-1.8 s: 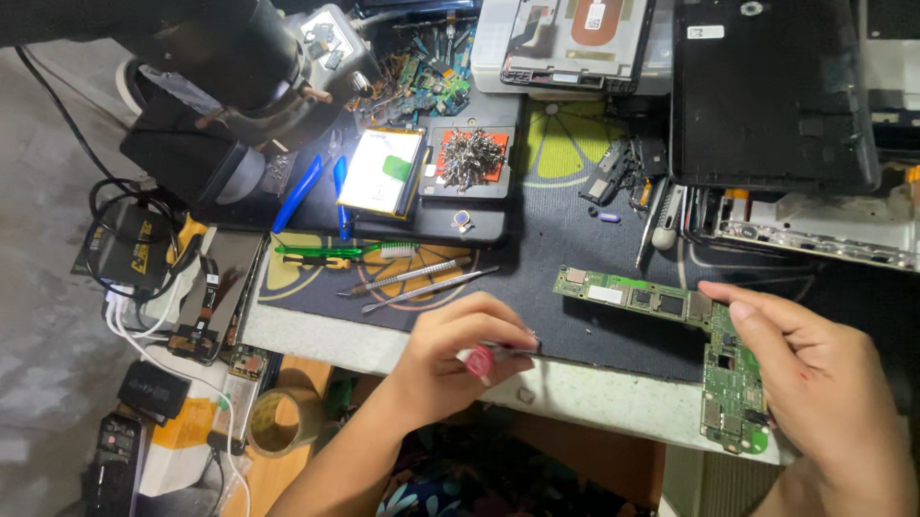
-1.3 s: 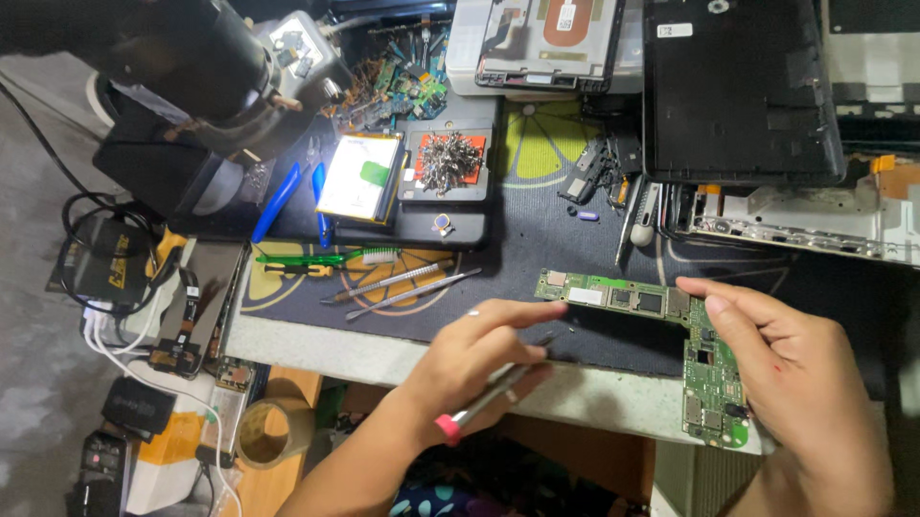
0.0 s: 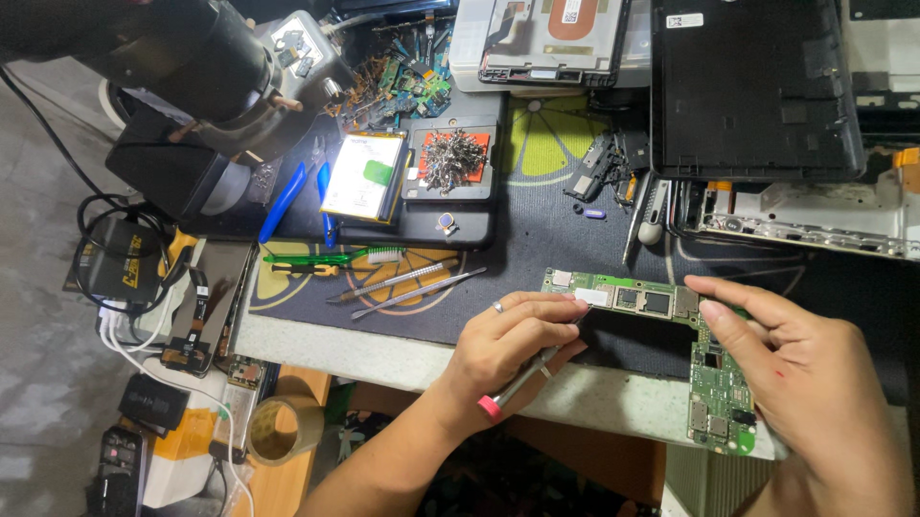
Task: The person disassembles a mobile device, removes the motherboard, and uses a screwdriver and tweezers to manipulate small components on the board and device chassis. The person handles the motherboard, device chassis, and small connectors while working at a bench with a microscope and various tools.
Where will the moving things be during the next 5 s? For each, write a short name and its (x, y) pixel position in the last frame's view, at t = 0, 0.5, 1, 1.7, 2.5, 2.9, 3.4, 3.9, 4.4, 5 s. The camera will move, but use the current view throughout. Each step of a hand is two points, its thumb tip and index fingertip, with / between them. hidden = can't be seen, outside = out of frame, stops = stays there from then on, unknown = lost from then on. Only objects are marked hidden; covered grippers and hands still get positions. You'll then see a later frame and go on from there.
silver screwdriver with red cap: (529, 369) (555, 409) (558, 409) (548, 372) (529, 349) (546, 372) (548, 358) stops
left hand: (578, 349)/(568, 332) (582, 362)/(575, 355) (584, 355)/(571, 350) (565, 320)/(562, 321) (575, 315)/(570, 309) (578, 346)/(593, 327) (576, 332)/(581, 312) stops
right hand: (712, 318)/(702, 289) (693, 323)/(691, 281) (695, 328)/(690, 290) (694, 337)/(690, 298) (720, 318)/(716, 287) (747, 323)/(702, 304) (698, 350)/(685, 307) (688, 340)/(687, 301) stops

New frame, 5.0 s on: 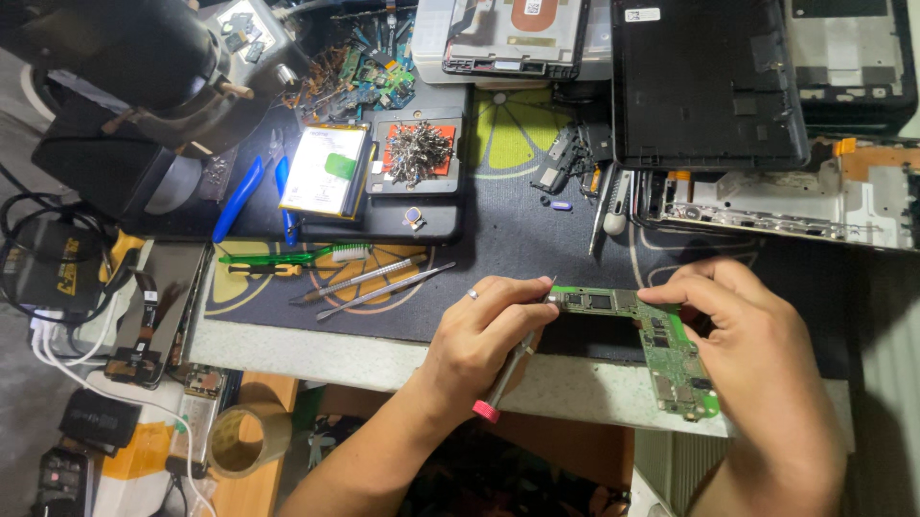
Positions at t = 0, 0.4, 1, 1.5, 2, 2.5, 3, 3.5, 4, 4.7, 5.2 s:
green L-shaped motherboard: (634, 306) (631, 304) (628, 305) (625, 305) (623, 307) (627, 311) (632, 322) (620, 303) (612, 302) (610, 300) (619, 302)
silver screwdriver with red cap: (516, 353) (504, 357) (517, 376) (512, 367) (518, 336) (514, 394) (545, 381) (475, 363) (397, 339) (429, 347) (422, 344)
left hand: (539, 328)/(548, 308) (534, 326)/(539, 316) (549, 349)/(559, 338) (552, 345)/(550, 338) (551, 336)/(553, 322) (563, 366)/(562, 354) (602, 367)/(601, 354) (519, 313)/(512, 307) (452, 308)/(430, 299) (475, 333)/(462, 318) (476, 333)/(461, 318)
right hand: (652, 326)/(649, 289) (652, 327)/(648, 290) (650, 326)/(646, 289) (649, 324)/(645, 289) (654, 329)/(642, 294) (675, 326)/(667, 303) (672, 354)/(664, 317) (690, 327)/(649, 295) (672, 312)/(639, 280) (669, 314)/(641, 288) (681, 326)/(649, 292)

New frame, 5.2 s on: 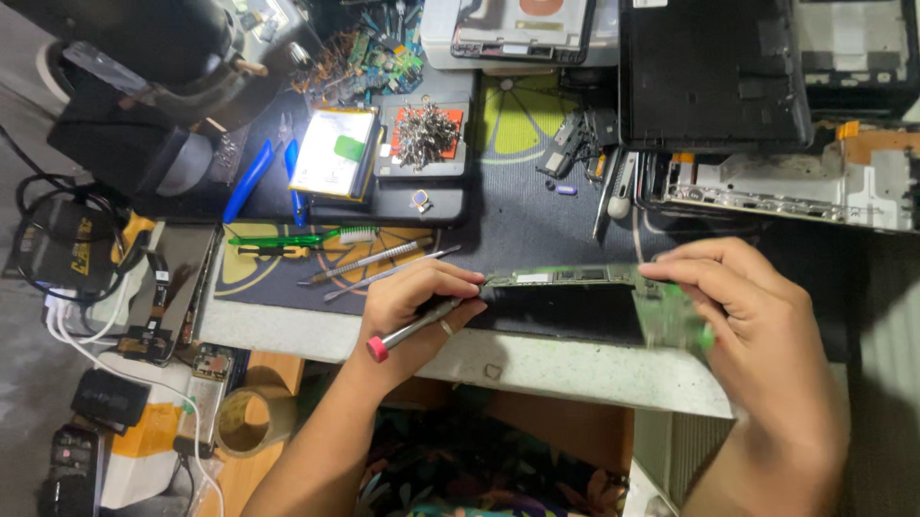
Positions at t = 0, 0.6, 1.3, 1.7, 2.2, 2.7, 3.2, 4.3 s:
green L-shaped motherboard: (625, 279) (652, 281) (649, 282) (651, 283) (620, 286) (613, 288) (613, 285) (621, 296)
silver screwdriver with red cap: (428, 317) (418, 315) (414, 316) (420, 315) (414, 317) (424, 312) (435, 308) (399, 287)
left hand: (482, 308)/(468, 293) (476, 307)/(463, 291) (476, 309)/(461, 293) (480, 308)/(467, 293) (480, 308)/(464, 292) (482, 309)/(469, 294) (483, 308)/(473, 293) (453, 277)/(411, 296)
right hand: (687, 304)/(656, 270) (695, 284)/(684, 262) (695, 283)/(685, 265) (694, 283)/(688, 262) (708, 309)/(657, 294) (660, 307)/(659, 255) (649, 306)/(649, 257) (674, 311)/(668, 277)

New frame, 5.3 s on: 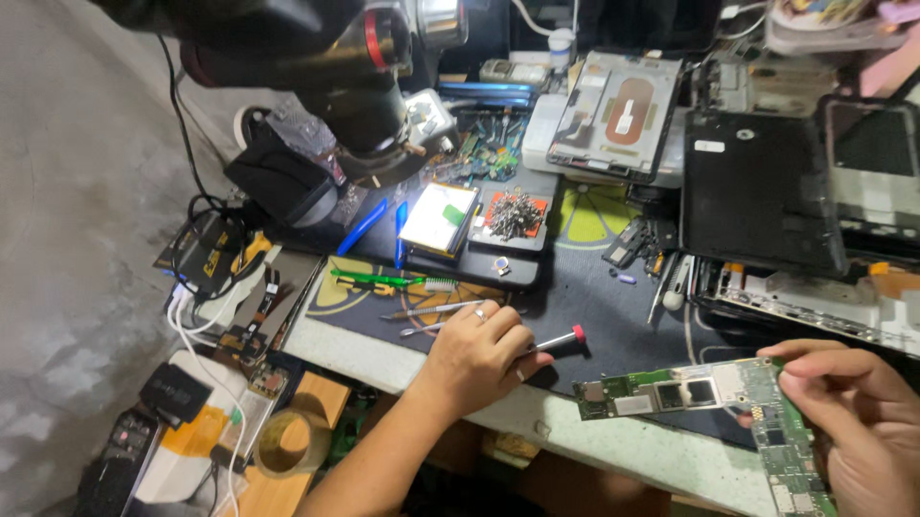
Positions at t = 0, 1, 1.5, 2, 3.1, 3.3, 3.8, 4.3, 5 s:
green L-shaped motherboard: (730, 388) (718, 386) (723, 382) (718, 394) (274, 321) (222, 317) (297, 298) (302, 286) (304, 283)
silver screwdriver with red cap: (535, 349) (572, 358) (567, 345) stops
left hand: (547, 359)/(521, 348) (572, 368)/(567, 349) (536, 358)/(563, 336) (605, 441)/(615, 388) (217, 384)/(216, 359) (168, 377)/(163, 358) (279, 351)/(271, 325) (287, 340)/(285, 315) (292, 337)/(291, 306)
right hand: (795, 375)/(792, 370) (776, 371)/(784, 367) (780, 376)/(787, 360) (783, 381)/(786, 366) (695, 388)/(690, 358) (693, 385)/(687, 352) (695, 386)/(687, 359) (694, 389)/(686, 358) (688, 394)/(678, 356)

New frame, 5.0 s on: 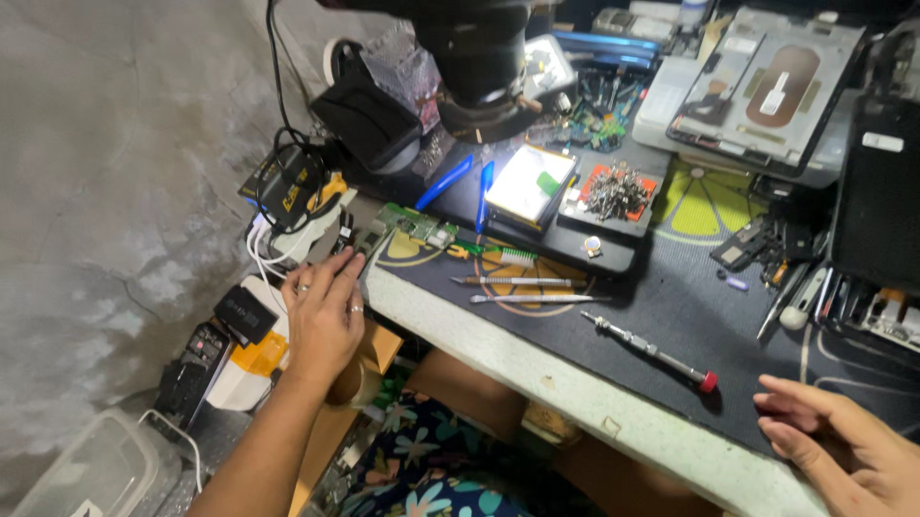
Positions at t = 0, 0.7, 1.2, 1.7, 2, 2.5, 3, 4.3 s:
tablet chassis with metal plate and oval patch: (766, 90) (766, 90) hidden hidden hidden hidden hidden (838, 43)
left hand: (356, 286)/(359, 255) (329, 283)/(332, 262) (325, 474)/(335, 454) (386, 489)/(378, 471) (392, 493)/(384, 482) (404, 488)/(392, 486) (457, 485)/(436, 481) (792, 79)/(791, 66)
right hand: (774, 428)/(770, 384) (780, 423)/(772, 379) (781, 419)/(776, 379) (784, 430)/(777, 386) (784, 430)/(775, 389) (779, 431)/(770, 387) (736, 459)/(735, 389) (730, 331)/(739, 323)

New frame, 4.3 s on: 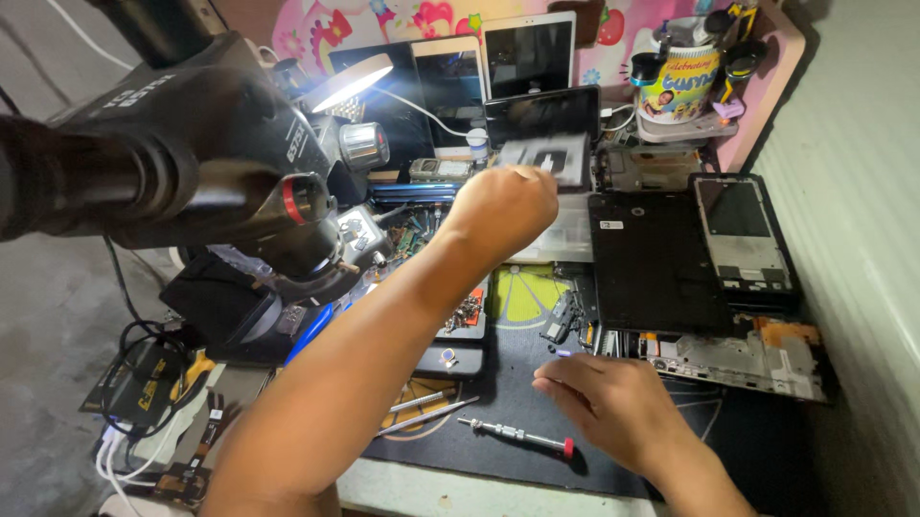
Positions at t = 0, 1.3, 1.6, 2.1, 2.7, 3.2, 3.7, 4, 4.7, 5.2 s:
silver screwdriver with red cap: (517, 434) hidden (430, 387) (420, 384) (443, 387) (453, 394) (456, 406) (463, 412) (486, 416) (473, 398)
tablet chassis with metal plate and oval patch: (546, 162) (603, 392) (625, 430) (543, 459) (549, 464) (545, 469) (548, 468) (549, 468) (547, 469) (538, 466)
left hand: (526, 191)/(522, 182) (472, 442)/(484, 423) (411, 403)/(411, 390) (420, 408)/(417, 396) (435, 397)/(434, 389) (442, 405)/(445, 389) (451, 415)/(452, 399) (460, 420)/(460, 405) (479, 418)/(474, 407) (457, 406)/(455, 392)
right hand: (542, 387)/(547, 377) (682, 342)/(669, 312) (710, 388)/(696, 353) (593, 429)/(597, 399) (599, 441)/(611, 411) (647, 440)/(635, 402) (659, 428)/(645, 401) (655, 423)/(643, 399) (638, 435)/(631, 415) (621, 440)/(619, 421)

